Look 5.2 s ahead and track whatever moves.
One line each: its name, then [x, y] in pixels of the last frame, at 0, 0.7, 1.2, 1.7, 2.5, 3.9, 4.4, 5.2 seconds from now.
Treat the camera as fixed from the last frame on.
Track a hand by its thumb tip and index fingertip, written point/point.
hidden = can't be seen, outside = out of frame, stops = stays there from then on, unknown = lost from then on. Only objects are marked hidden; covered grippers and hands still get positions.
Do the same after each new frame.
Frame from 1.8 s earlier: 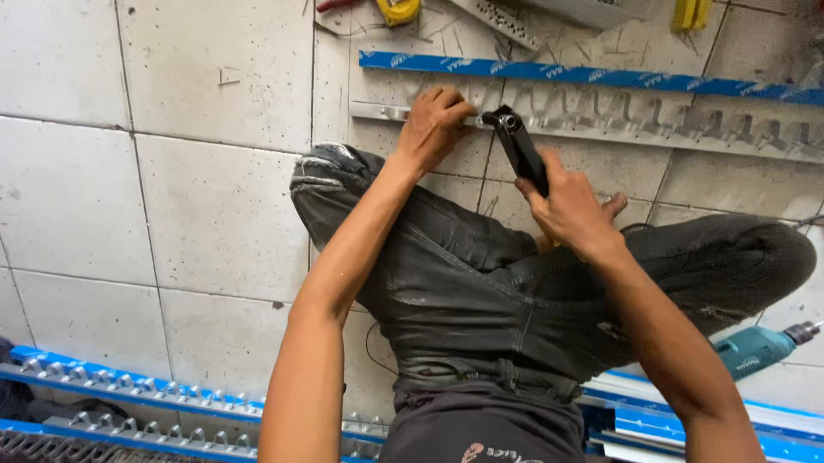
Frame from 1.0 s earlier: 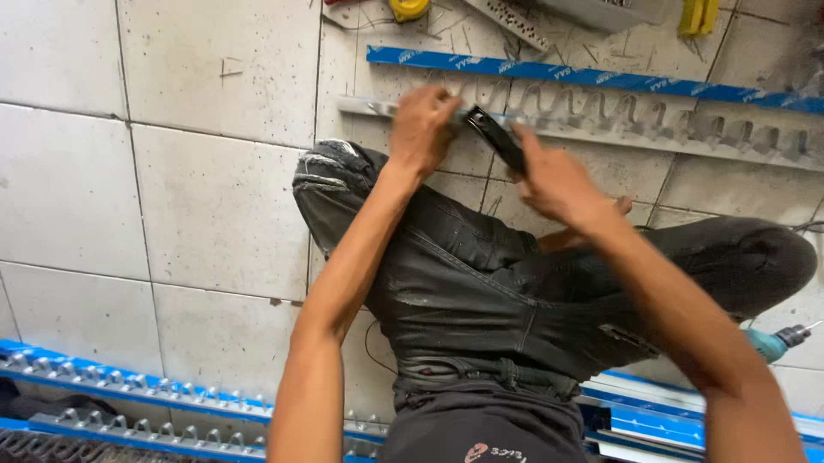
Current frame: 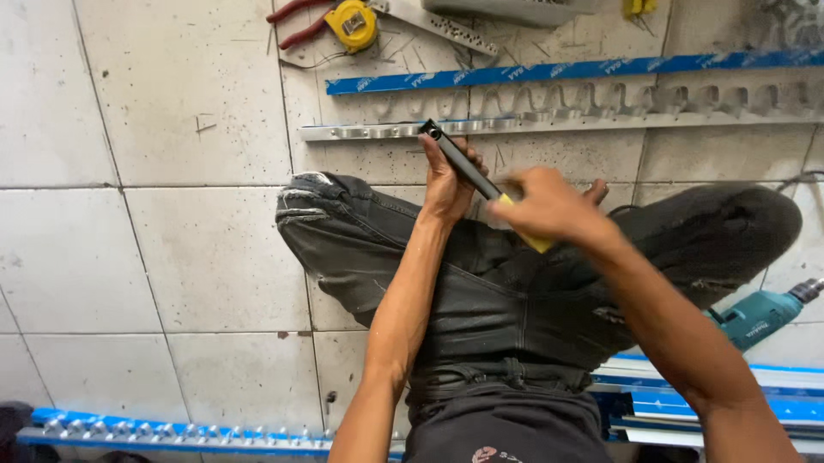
black hand riveter with yellow grips: [474, 176] [471, 174] [469, 167] [471, 167] [517, 147] [478, 244] [567, 215] [503, 150]
small silver rivet: hidden hidden hidden hidden hidden [525, 250] [489, 187] [453, 123]
left hand: [417, 137]/[463, 146] [418, 140]/[464, 146] [416, 136]/[463, 143] [400, 133]/[464, 133] [525, 167]/[512, 158] [522, 257]/[497, 236] [494, 164]/[487, 131] [453, 123]/[448, 124]
right hand: [483, 198]/[502, 195] [472, 220]/[496, 196] [482, 192]/[501, 212] [478, 209]/[495, 204] outside [531, 241]/[536, 234] [521, 237]/[522, 230] [503, 179]/[516, 157]

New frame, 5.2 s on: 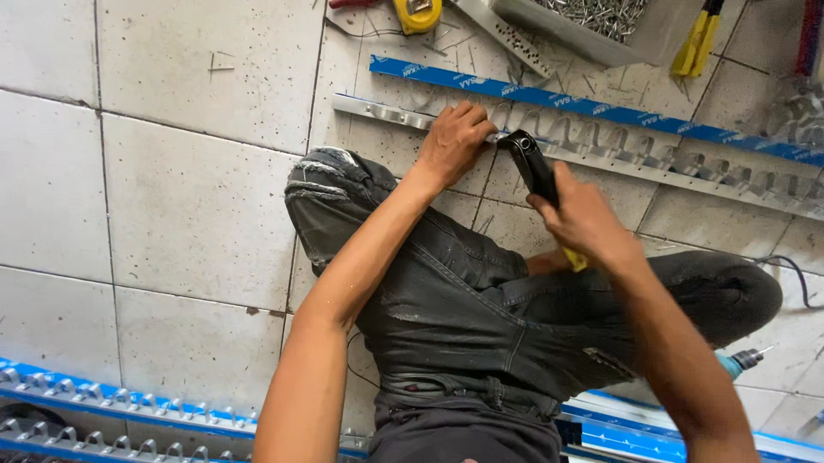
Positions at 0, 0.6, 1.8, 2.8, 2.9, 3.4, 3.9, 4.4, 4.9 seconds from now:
black hand riveter with yellow grips: [538, 177] [543, 174] [498, 183] [507, 188] [499, 184] [502, 183] [503, 179] [545, 163] [550, 231]
left hand: [489, 136]/[485, 136] [489, 140]/[485, 136] [472, 131]/[501, 157] [463, 136]/[498, 157] [463, 135]/[497, 155] [462, 130]/[492, 150] [448, 129]/[507, 135] [548, 184]/[532, 177] [566, 256]/[528, 245]
right hand: [531, 205]/[548, 187] [535, 196]/[549, 177] [488, 214]/[500, 216] [493, 247]/[539, 196] [495, 230]/[507, 218] [507, 239]/[541, 187] [498, 215]/[507, 222] [564, 224]/[576, 272] outside

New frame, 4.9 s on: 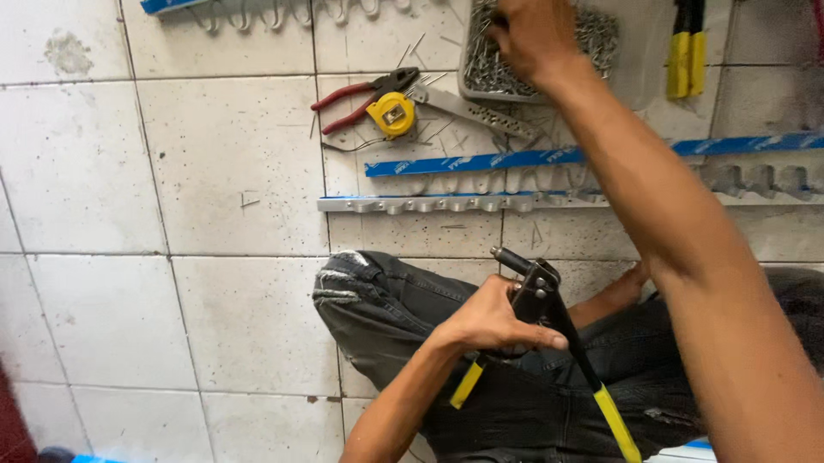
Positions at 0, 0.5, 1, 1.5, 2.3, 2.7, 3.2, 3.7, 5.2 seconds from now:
black hand riveter with yellow grips: [547, 315] [510, 290] [521, 334] [595, 341] [536, 243] [483, 247] [495, 247] [499, 246] [506, 248]
small silver rivet: hidden [563, 221] [597, 397] [543, 267] hidden hidden hidden hidden hidden
left hand: [568, 341]/[529, 331] [528, 316]/[504, 291] [545, 349]/[526, 325] [591, 329]/[576, 270] [489, 211]/[488, 205] [454, 227]/[483, 231] [456, 217]/[496, 232] [456, 215]/[498, 229] [454, 213]/[499, 221]
right hand: [486, 32]/[494, 23] [570, 201]/[577, 201] [609, 376]/[636, 385] [542, 383]/[540, 335] [533, 271]/[540, 247] [496, 283]/[503, 212] [498, 282]/[514, 280] [505, 284]/[516, 284] [531, 297]/[545, 288]

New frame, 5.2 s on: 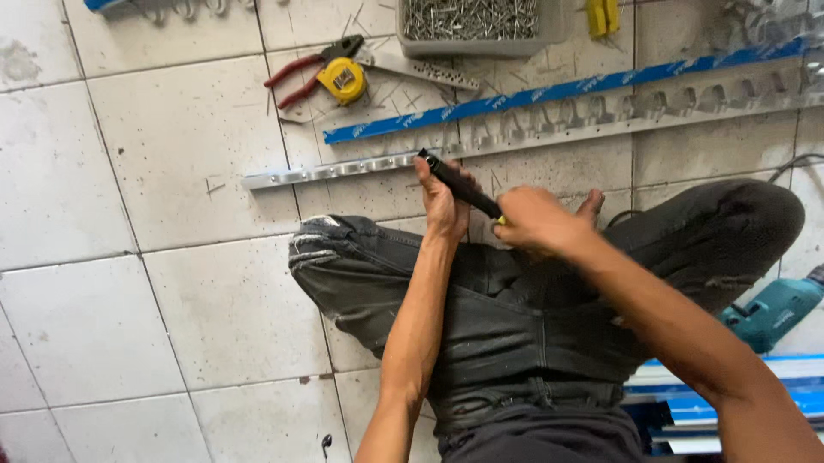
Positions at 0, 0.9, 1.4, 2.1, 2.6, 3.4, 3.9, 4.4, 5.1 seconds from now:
black hand riveter with yellow grips: [466, 190] [475, 196] [516, 223] [474, 237] [480, 256] [476, 253] [516, 241] [519, 195] [504, 200]
silver aluminium hook rail: [521, 141] [521, 141] [521, 141] [521, 141] [521, 141] [521, 141] [521, 141] [522, 150] [514, 164]
small silver rivet: hidden hidden hidden [523, 54] [559, 255] [493, 237] [442, 189] hidden hidden
left hand: [413, 162]/[456, 165] [461, 158]/[491, 164] [529, 246]/[522, 234] [496, 256]/[480, 250] [502, 265]/[480, 253] [500, 269]/[476, 256] [530, 237]/[519, 210] [444, 174]/[447, 155] [452, 174]/[444, 163]
right hand: [495, 233]/[508, 225] [471, 236]/[490, 245] [456, 15]/outside [524, 20]/[529, 19] [568, 234]/[572, 227] [536, 252]/[533, 230] [516, 292]/[501, 272] [524, 243]/[536, 238] [516, 235]/[521, 235]

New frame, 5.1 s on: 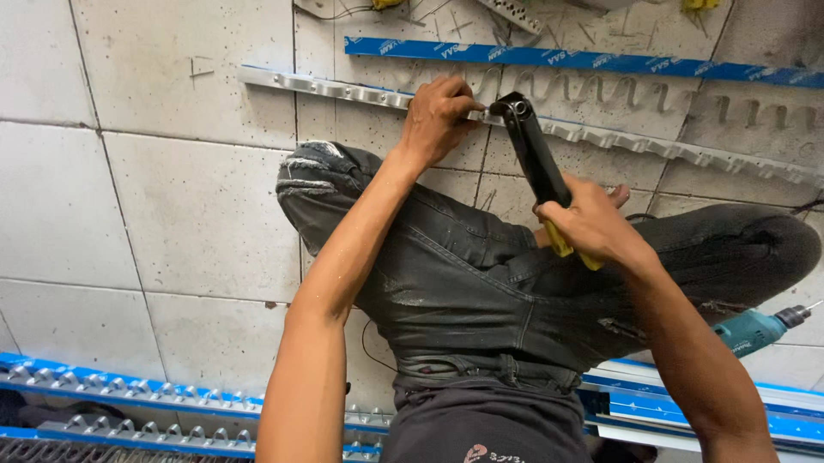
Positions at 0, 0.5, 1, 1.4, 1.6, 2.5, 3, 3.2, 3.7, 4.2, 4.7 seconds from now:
black hand riveter with yellow grips: [539, 167] [531, 154] [500, 138] [489, 133] [493, 145] [500, 151] [502, 152] [500, 153] [494, 143] [528, 119] [517, 229]
silver aluminium hook rail: [547, 127] [539, 124] [521, 110] [548, 114] stops
left hand: [485, 121]/[481, 106] [485, 121]/[485, 103] [449, 104]/[452, 88] [448, 108]/[477, 122] [453, 100]/[496, 121] [445, 107]/[492, 120] [441, 105]/[490, 118] [443, 108]/[492, 121] [436, 101]/[504, 113] [537, 126]/[518, 119] [534, 253]/[509, 236]
right hand: [541, 209]/[545, 210] [548, 199]/[550, 193] [533, 183]/[527, 177] [494, 176]/[510, 170] [512, 197]/[532, 186] [504, 203]/[524, 184] [510, 211]/[526, 213] [503, 203]/[523, 181] [491, 193]/[507, 188] [590, 142]/[588, 197] outside

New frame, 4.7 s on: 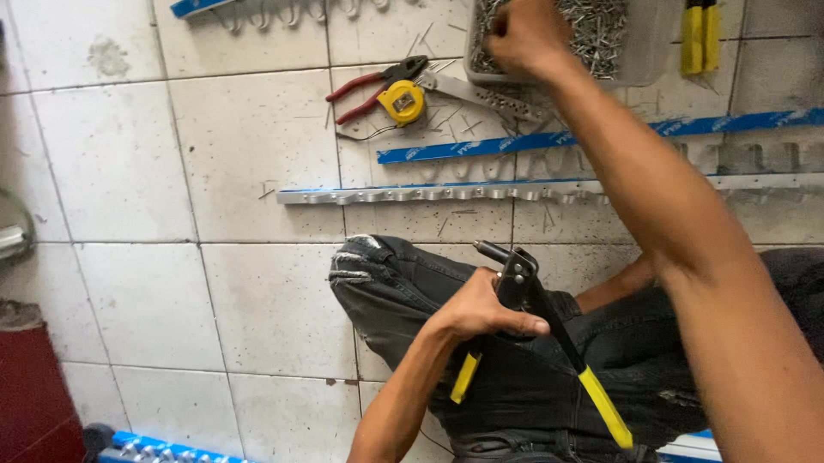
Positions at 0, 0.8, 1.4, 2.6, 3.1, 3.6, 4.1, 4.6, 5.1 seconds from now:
black hand riveter with yellow grips: [528, 306] [501, 299] [577, 298] [522, 212] [489, 221] [496, 221] [498, 218] [502, 220] [510, 226]
silver aluminium hook rail: [547, 190] [547, 190] [547, 190] [543, 173] stops
small silver rivet: hidden [559, 349] [508, 233] [472, 188] hidden hidden hidden hidden hidden
left hand: [546, 329]/[522, 313] [524, 313]/[505, 297] [589, 299]/[586, 236] [475, 187]/[474, 183] [459, 178]/[511, 195] [450, 194]/[492, 204] [449, 190]/[493, 198] [453, 189]/[494, 196] [457, 190]/[499, 198]
right hand: [486, 43]/[490, 38] [572, 322]/[560, 321] [538, 355]/[525, 322] [534, 247]/[534, 224] [510, 259]/[507, 186] [510, 256]/[531, 248] [512, 259]/[526, 248] [515, 266]/[531, 251] [512, 268]/[546, 220]

